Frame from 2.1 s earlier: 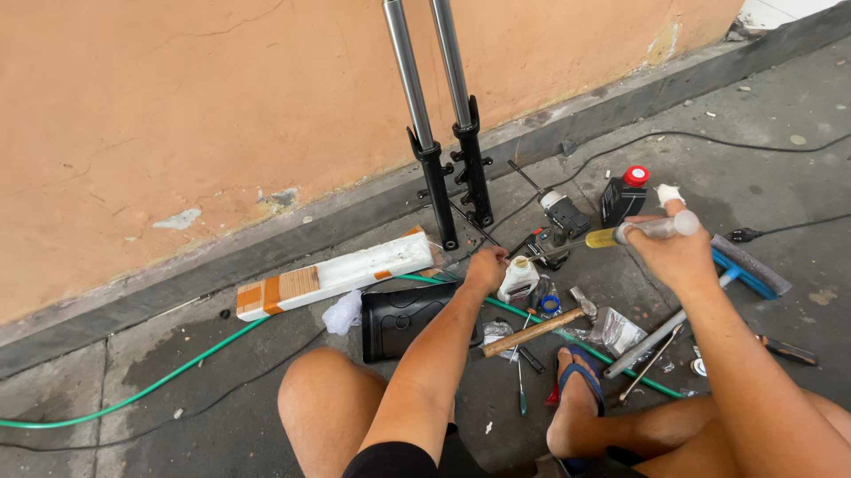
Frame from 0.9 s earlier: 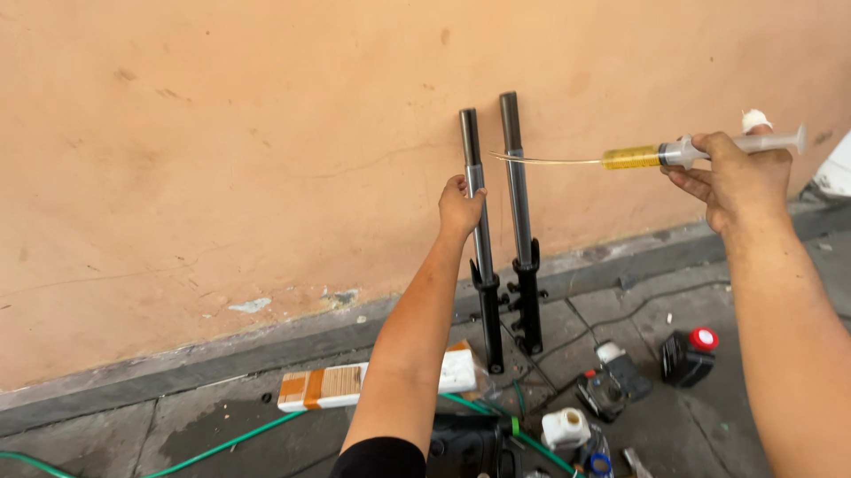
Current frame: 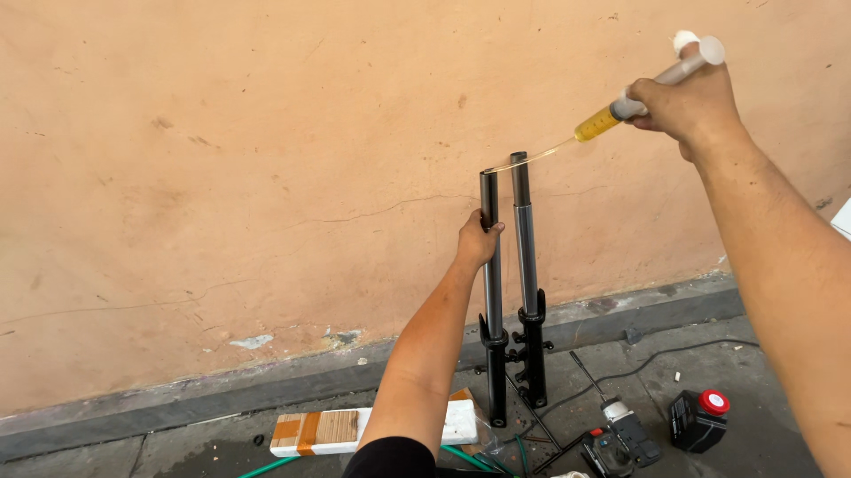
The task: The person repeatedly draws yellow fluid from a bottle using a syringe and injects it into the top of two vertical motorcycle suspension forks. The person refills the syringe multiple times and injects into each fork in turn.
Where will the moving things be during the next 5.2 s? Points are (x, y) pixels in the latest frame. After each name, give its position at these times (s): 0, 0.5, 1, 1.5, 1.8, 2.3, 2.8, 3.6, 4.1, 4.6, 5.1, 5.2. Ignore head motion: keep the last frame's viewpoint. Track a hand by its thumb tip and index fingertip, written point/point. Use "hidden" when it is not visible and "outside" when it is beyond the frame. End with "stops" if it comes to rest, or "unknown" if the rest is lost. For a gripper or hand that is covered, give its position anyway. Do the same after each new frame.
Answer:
large clear syringe with tube: (638, 98) (599, 85) (575, 159) (551, 176) (548, 173) (535, 179) (524, 178) (527, 185) (520, 191) (514, 194) stops
black and chrome suspension fork: (493, 295) (519, 314) (526, 330) (519, 333) (518, 335) (512, 337) (507, 324) (511, 329) (506, 330) stops
left hand: (500, 223)/(484, 211) (538, 250)/(525, 230) (553, 274)/(541, 250) (542, 279)/(533, 256) (541, 282)/(532, 259) (548, 237)/(535, 222) (526, 200)/(530, 186) (532, 205)/(535, 186) (525, 206)/(530, 194) (520, 206)/(523, 192) stops
right hand: (634, 88)/(665, 74) (593, 85)/(622, 33) (636, 83)/(594, 82) (570, 90)/(554, 114) (570, 87)/(552, 105) (543, 91)/(537, 105) (548, 102)/(553, 143) (546, 109)/(532, 137) (530, 130)/(525, 153) (523, 144)/(517, 157) (520, 154)/(519, 159) (521, 155)/(520, 159)

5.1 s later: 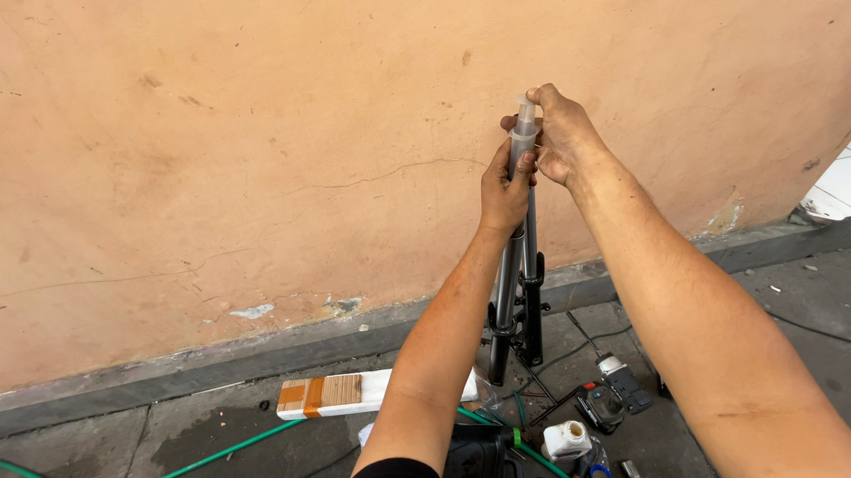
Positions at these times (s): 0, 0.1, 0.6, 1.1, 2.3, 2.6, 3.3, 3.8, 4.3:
large clear syringe with tube: (523, 142) (522, 142) (524, 143) (524, 145) (512, 94) (512, 91) (515, 107) (532, 80) (571, 75)
black and chrome suspension fork: (507, 279) (507, 279) (507, 279) (507, 281) (499, 276) (496, 269) (484, 259) stops
left hand: (530, 152)/(530, 135) (530, 152)/(529, 134) (530, 152)/(524, 132) (532, 155)/(525, 134) (522, 210)/(508, 207) (511, 209)/(499, 200) (488, 193)/(475, 195) (484, 196)/(466, 193) (483, 213)/(452, 205)
right hand: (533, 96)/(530, 102) (533, 97)/(532, 102) (529, 109)/(532, 100) (527, 115)/(537, 106) (513, 48)/(526, 49) (502, 104)/(518, 70) (506, 117)/(527, 80) (520, 92)/(551, 54) (562, 83)/(608, 48)

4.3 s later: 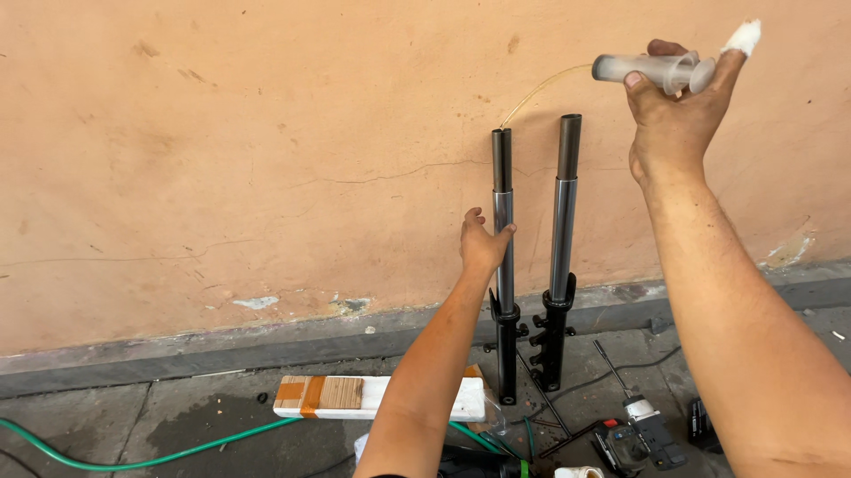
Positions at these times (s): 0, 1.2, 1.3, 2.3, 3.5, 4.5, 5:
large clear syringe with tube: (649, 70) (817, 421) (816, 463) outside (669, 386) (687, 426) (692, 419)
white oil bottle: (578, 473) (578, 473) (578, 473) (587, 474) (623, 474) outside outside
left hand: (513, 224)/(477, 211) (585, 400)/(582, 384) (584, 427)/(582, 405) outside/(580, 456) (636, 470)/(629, 388) outside/(662, 417) outside/(654, 408)
right hand: (634, 81)/(706, 38) (814, 423)/outside (814, 463)/outside outside (708, 360)/(754, 325) (739, 386)/(728, 385) (709, 358)/(748, 345)

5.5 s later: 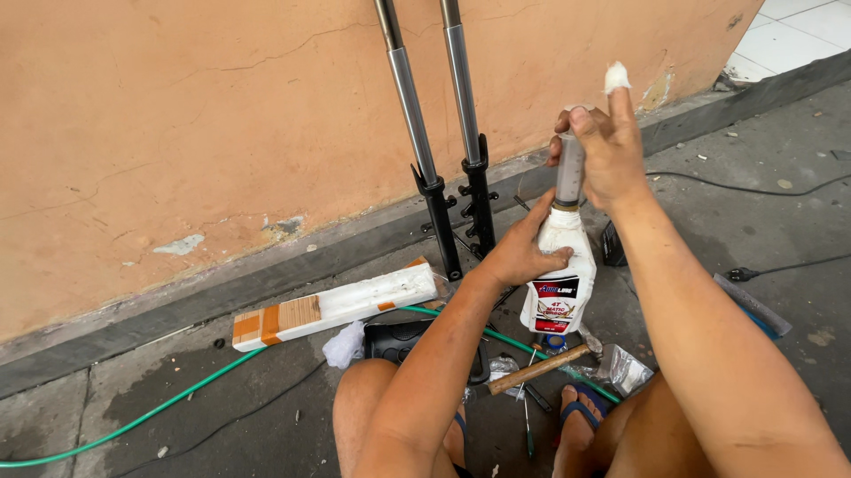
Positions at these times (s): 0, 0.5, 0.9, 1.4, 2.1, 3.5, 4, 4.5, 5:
large clear syringe with tube: (570, 165) (562, 162) (568, 170) (576, 170) (576, 174) (547, 230) (543, 260) stops
white oil bottle: (558, 275) (556, 272) (557, 278) (560, 278) (562, 280) (533, 292) (536, 306) (530, 312) (530, 312)
left hand: (567, 254)/(559, 188) (568, 252)/(556, 192) (573, 261)/(563, 200) (574, 263)/(568, 200) (575, 263)/(568, 200) (544, 286)/(538, 255) (541, 311)/(533, 283) (552, 278)/(549, 256) (551, 282)/(544, 265)
right hand: (573, 109)/(597, 75) (571, 103)/(583, 112) (586, 109)/(587, 114) (598, 109)/(593, 117) (602, 102)/(589, 123) (544, 227)/(559, 195) (541, 265)/(546, 242) (542, 272)/(543, 252) (544, 271)/(540, 248)

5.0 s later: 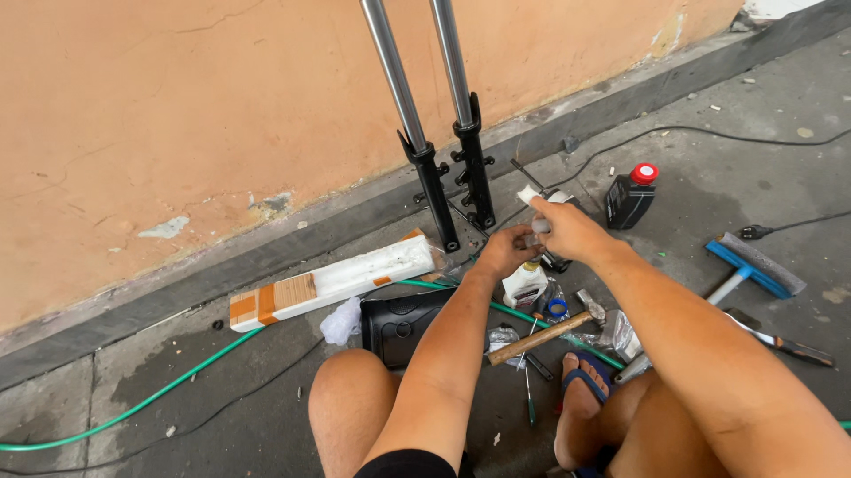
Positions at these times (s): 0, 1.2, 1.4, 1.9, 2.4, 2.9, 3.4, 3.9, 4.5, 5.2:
large clear syringe with tube: (536, 234) (540, 233) (540, 233) (539, 234) (539, 235) (540, 234) (539, 235) (536, 237) (565, 242) (604, 258)
left hand: (546, 251)/(539, 234) (547, 251)/(544, 235) (548, 251)/(545, 236) (546, 252)/(541, 236) (545, 251)/(539, 236) (545, 252)/(540, 236) (545, 253)/(541, 237) (527, 270)/(523, 246) (531, 258)/(536, 244) (528, 265)/(538, 253)
right hand: (538, 240)/(533, 216) (544, 228)/(532, 203) (546, 227)/(532, 202) (543, 223)/(534, 197) (542, 221)/(535, 190) (541, 222)/(535, 192) (540, 222)/(536, 188) (540, 233)/(537, 208) (583, 244)/(587, 228) (626, 269)/(645, 253)

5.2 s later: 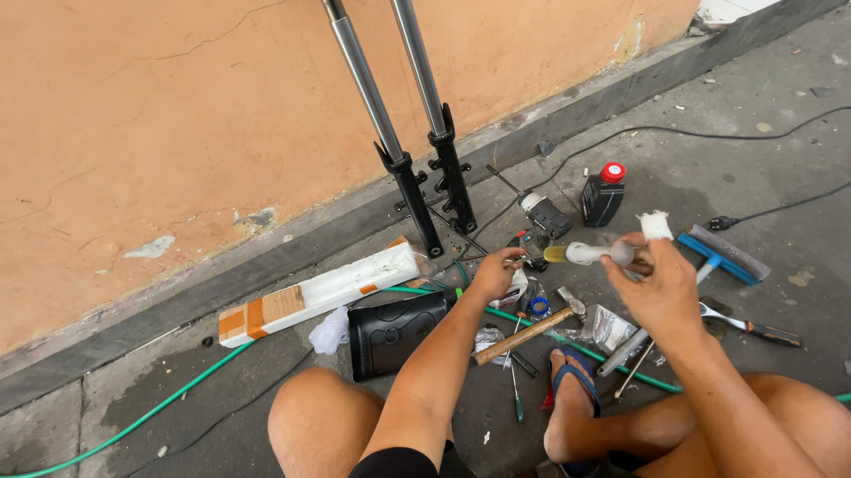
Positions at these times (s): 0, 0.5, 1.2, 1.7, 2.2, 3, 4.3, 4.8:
large clear syringe with tube: (585, 254) (588, 251) (591, 247) (621, 243) (660, 215) outside outside outside
black and chrome suspension fork: (387, 133) (387, 133) (387, 133) (387, 133) (387, 133) (337, 52) (382, 20) (386, 31)
left hand: (516, 266)/(525, 254) (509, 287)/(502, 265) (508, 279)/(505, 258) (514, 266)/(506, 252) (493, 210)/(473, 198) (344, 3)/(320, 6) (428, 17)/outside (432, 5)/outside
right hand: (607, 263)/(624, 246) (609, 258)/(629, 242) (609, 251)/(632, 240) (644, 248)/(666, 230) (719, 208)/(775, 200) outside outside outside

